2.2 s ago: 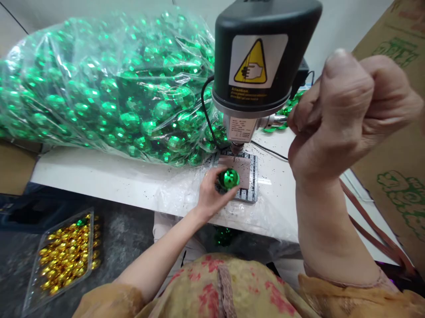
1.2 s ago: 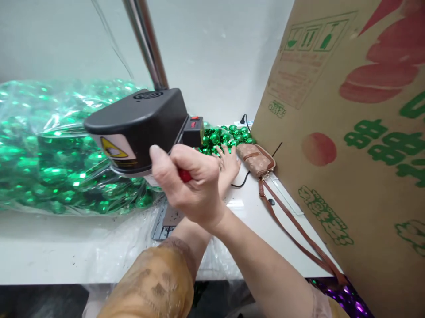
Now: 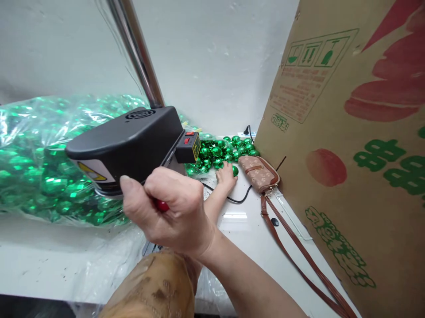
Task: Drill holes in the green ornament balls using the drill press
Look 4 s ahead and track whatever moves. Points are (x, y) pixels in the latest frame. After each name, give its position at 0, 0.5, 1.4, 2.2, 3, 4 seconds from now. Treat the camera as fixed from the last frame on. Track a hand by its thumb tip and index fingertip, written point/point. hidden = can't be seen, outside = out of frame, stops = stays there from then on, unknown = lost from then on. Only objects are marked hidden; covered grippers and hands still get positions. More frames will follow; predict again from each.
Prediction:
drill press lever with red knob: (161, 204) (164, 207) (162, 213) (155, 218) (151, 211) (158, 229)
green ornament ball: hidden hidden (139, 229) (131, 255) (172, 219) (176, 224)
green ornament ball: hidden hidden (133, 244) (134, 234) stops
left hand: (236, 177)/(231, 166) (234, 252)/(234, 235) (149, 234)/(135, 215) (114, 246)/(137, 235) (172, 222)/(170, 206) (180, 233)/(178, 213)
right hand: (126, 182)/(156, 211) (122, 190)/(164, 217) (126, 192)/(165, 219) (134, 188)/(155, 219) (128, 189)/(165, 219) (135, 215)/(174, 239)

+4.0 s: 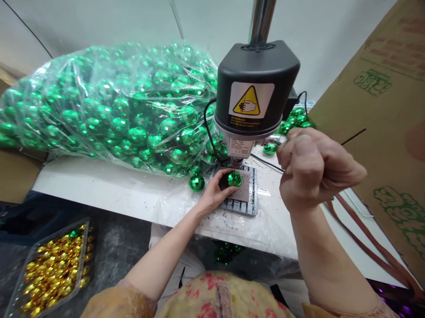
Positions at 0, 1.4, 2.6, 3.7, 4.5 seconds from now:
drill press lever with red knob: (309, 161) (316, 142) (317, 145) (327, 130) (302, 172)
green ornament ball: (234, 179) (231, 187) hidden hidden hidden
green ornament ball: (197, 182) (197, 182) (219, 180) (234, 177) (234, 179)
left hand: (239, 187)/(233, 171) (237, 194)/(230, 182) (221, 179)/(220, 169) (239, 184)/(235, 168) (240, 185)/(233, 171)
right hand: (298, 141)/(306, 175) (306, 112)/(317, 157) (309, 120)/(315, 158) (313, 99)/(315, 147) (291, 156)/(303, 183)

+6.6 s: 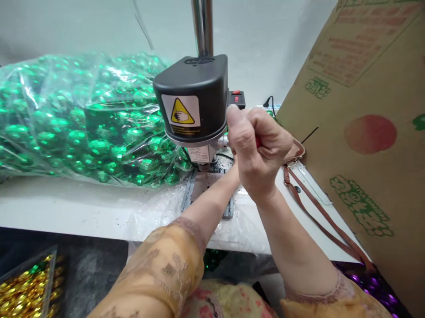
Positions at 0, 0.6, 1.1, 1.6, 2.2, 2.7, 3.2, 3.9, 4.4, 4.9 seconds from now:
drill press lever with red knob: (256, 140) (258, 138) (263, 136) (265, 133) (264, 155) (264, 177) (263, 181) (272, 143) (245, 156) (209, 167)
green ornament ball: (217, 181) (215, 205) (197, 182) (203, 185) (203, 186) (199, 186) (197, 187) (190, 244) hidden hidden
right hand: (226, 114)/(253, 152) (228, 113)/(245, 151) (230, 112)/(243, 153) (227, 110)/(246, 154) (229, 138)/(246, 173) (224, 165)/(245, 189) (225, 173)/(243, 194) (224, 123)/(248, 162) (228, 125)/(250, 163) (225, 122)/(247, 160)

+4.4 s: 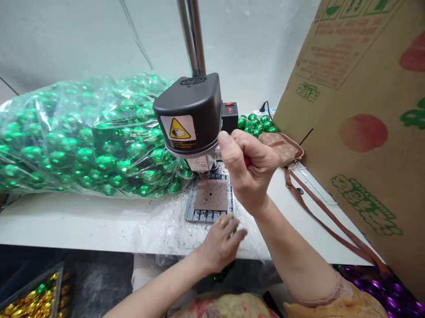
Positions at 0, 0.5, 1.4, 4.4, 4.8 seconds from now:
drill press lever with red knob: (246, 160) (236, 159) (230, 163) (242, 110) (242, 110)
right hand: (219, 138)/(243, 170) (217, 135)/(241, 167) (220, 134)/(239, 165) (256, 125)/(260, 123) (257, 117)/(262, 115)

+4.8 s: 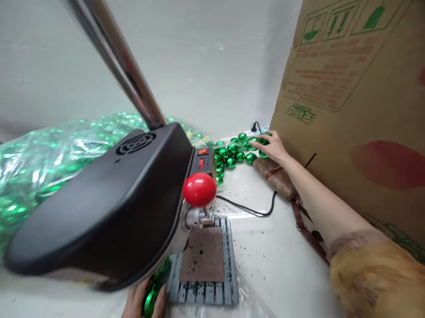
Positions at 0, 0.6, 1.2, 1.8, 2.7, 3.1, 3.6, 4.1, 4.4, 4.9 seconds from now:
drill press lever with red knob: (199, 190) (199, 190) (199, 190) (199, 190) (258, 132) (256, 131) (253, 133) (251, 133) (251, 132) (248, 133)
green ornament ball: hidden outside outside outside outside (172, 276) (174, 267) (191, 247) (196, 248) (202, 250)
green ornament ball: hidden outside (150, 286) (144, 305) stops
green ornament ball: (159, 276) (163, 267) (131, 286) (126, 298) stops
green ornament ball: (151, 302) (161, 283) (127, 307) (114, 316) outside stops
left hand: (161, 284)/(156, 260) (170, 273)/(167, 250) (119, 286)/(129, 268) outside/(109, 290) outside (174, 283)/(175, 251) (177, 276)/(178, 243) (193, 253)/(189, 233) (199, 256)/(194, 234) (208, 263)/(200, 239)
right hand: (251, 143)/(257, 139) outside outside outside unknown

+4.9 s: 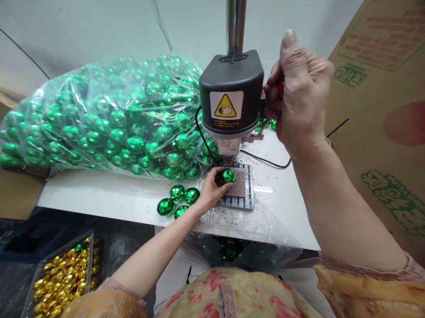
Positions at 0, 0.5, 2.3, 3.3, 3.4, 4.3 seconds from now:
drill press lever with red knob: (284, 89) (289, 94) hidden (300, 117) (302, 105) (298, 86)
green ornament ball: (228, 176) (230, 177) (229, 177) (230, 176) (230, 175) (245, 243)
left hand: (233, 183)/(227, 169) (235, 184)/(228, 169) (235, 183)/(228, 169) (235, 183)/(228, 169) (235, 182)/(228, 169) (244, 247)/(247, 226)
right hand: (290, 29)/(274, 81) (293, 30)/(275, 96) unknown

